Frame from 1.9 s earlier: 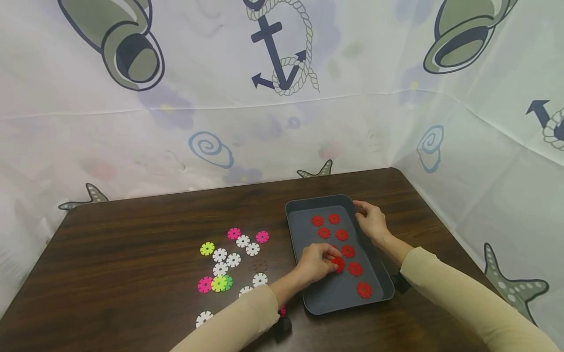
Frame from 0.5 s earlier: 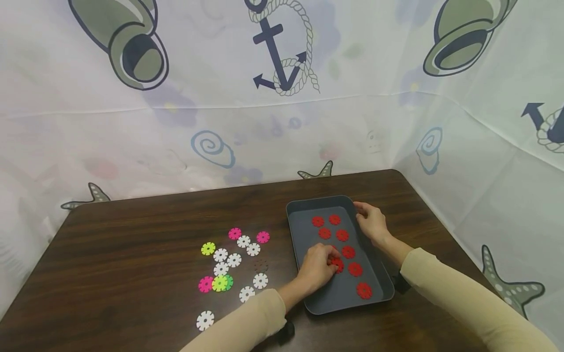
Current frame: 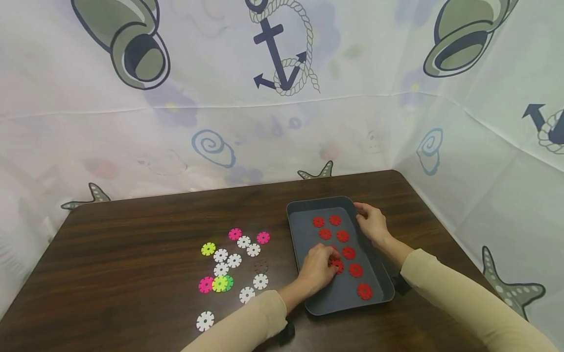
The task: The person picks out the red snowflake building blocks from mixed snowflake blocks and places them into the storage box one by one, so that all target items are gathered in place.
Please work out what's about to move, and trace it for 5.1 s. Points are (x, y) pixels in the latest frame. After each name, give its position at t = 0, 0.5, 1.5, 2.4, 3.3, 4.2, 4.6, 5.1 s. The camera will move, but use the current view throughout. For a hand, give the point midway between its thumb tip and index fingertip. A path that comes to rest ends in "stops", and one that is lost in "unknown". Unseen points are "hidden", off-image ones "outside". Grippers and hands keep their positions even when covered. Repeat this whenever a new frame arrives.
left hand: (330, 264) (329, 264) (332, 258) (299, 264) (260, 288) (244, 303) (243, 307) (243, 311)

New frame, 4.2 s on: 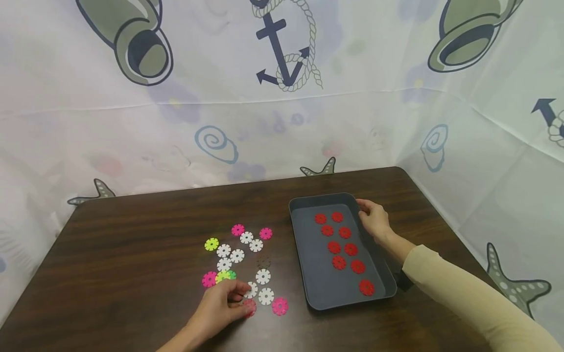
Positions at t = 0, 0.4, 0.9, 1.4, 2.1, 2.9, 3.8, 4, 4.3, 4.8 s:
red snowflake block: (248, 308) (248, 308) (248, 308) (249, 308) (249, 308) (250, 306) (260, 294) (268, 284) (287, 271) (320, 263)
left hand: (246, 298) (246, 302) (246, 305) (247, 307) (248, 306) (249, 305) (257, 292) (264, 280) (282, 268) (316, 260)

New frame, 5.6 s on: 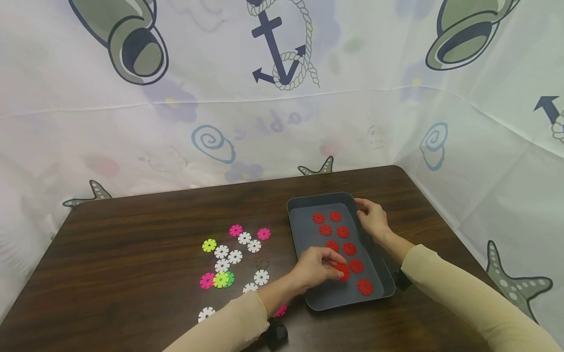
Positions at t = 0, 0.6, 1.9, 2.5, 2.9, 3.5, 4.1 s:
red snowflake block: (342, 273) (344, 278) (345, 282) stops

